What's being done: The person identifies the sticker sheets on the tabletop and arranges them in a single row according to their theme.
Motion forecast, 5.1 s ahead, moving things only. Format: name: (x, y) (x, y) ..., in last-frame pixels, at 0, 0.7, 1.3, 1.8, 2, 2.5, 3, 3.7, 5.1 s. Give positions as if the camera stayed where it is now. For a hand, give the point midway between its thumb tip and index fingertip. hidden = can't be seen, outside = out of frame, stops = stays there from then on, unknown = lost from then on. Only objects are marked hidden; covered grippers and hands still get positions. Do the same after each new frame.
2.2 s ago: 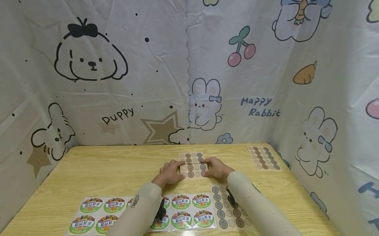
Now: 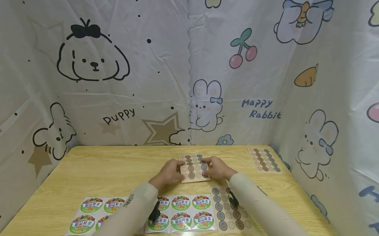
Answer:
beige sheet of round brown and grey stickers: (194, 168) (196, 168) (200, 170) (205, 172) (208, 174) (213, 176) (218, 179) (225, 184) (242, 193)
left hand: (185, 168) (187, 167) (189, 169) (193, 172) (196, 173) (201, 176) (205, 178) (212, 184) (229, 191)
right hand: (200, 165) (203, 164) (207, 165) (211, 167) (214, 169) (219, 172) (224, 174) (231, 179) (248, 187)

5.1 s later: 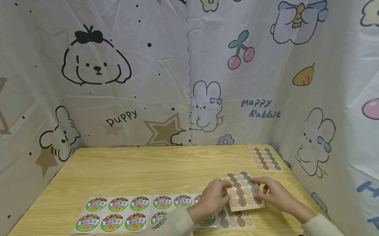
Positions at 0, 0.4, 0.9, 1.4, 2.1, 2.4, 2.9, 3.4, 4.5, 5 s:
beige sheet of round brown and grey stickers: (242, 191) (246, 192) (251, 195) (256, 196) (261, 200) (262, 201) (262, 202) stops
left hand: (230, 190) (233, 191) (238, 193) (242, 194) (248, 200) (249, 202) (248, 204) (249, 206) (249, 212) (249, 207)
right hand: (248, 185) (252, 187) (258, 190) (262, 192) (267, 197) (269, 198) stops

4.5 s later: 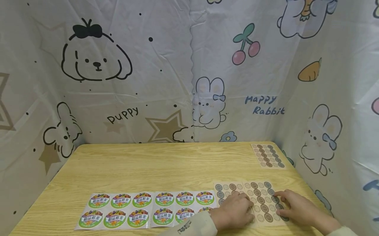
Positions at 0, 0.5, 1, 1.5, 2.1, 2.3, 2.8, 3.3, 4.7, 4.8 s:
beige sheet of round brown and grey stickers: (268, 156) (268, 156) (268, 156) (268, 156) (268, 156) (268, 156) (268, 156) (268, 156) (263, 159) (261, 159)
left hand: (252, 210) (251, 205) (247, 201) (243, 194) (235, 183) (234, 182) (233, 179) (233, 176) (233, 180) (233, 180)
right hand: (271, 201) (270, 198) (265, 195) (260, 190) (259, 183) (260, 181) (263, 173) (267, 169) stops

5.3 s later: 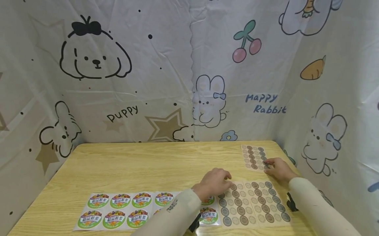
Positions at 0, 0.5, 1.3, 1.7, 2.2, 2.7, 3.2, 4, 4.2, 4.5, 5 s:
beige sheet of round brown and grey stickers: (255, 158) (245, 159) (229, 160) (217, 161) (203, 163) stops
left hand: (230, 179) (222, 176) (202, 166) (197, 166) (196, 165) (193, 168) stops
right hand: (262, 165) (252, 166) (236, 166) (225, 167) (211, 169) (208, 166) stops

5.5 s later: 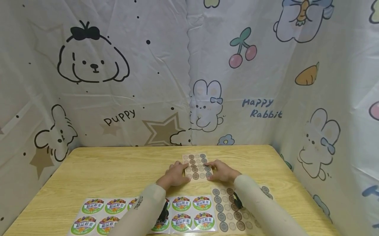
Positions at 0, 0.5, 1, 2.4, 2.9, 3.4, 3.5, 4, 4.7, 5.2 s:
beige sheet of round brown and grey stickers: (197, 167) (197, 167) (197, 167) (197, 168) (197, 169) (200, 168) (201, 168) (202, 168) (209, 171) (213, 173)
left hand: (189, 170) (189, 169) (189, 170) (189, 171) (188, 169) (191, 168) (191, 168) (192, 168) (199, 171) (203, 172)
right hand: (205, 170) (204, 169) (205, 170) (204, 170) (204, 169) (207, 168) (206, 167) (209, 167) (215, 169) (220, 171)

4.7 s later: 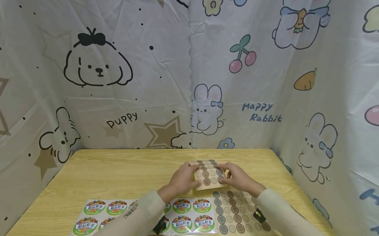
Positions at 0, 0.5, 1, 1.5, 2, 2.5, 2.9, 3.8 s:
beige sheet of round brown and grey stickers: (209, 174) (214, 175) (220, 177) (226, 179) (231, 179) (237, 181) (241, 182) (251, 185)
left hand: (200, 173) (204, 174) (210, 176) (216, 178) (220, 179) (225, 180) (229, 182) (239, 185)
right hand: (215, 171) (220, 173) (227, 175) (232, 176) (237, 176) (242, 177) (246, 178) (256, 182)

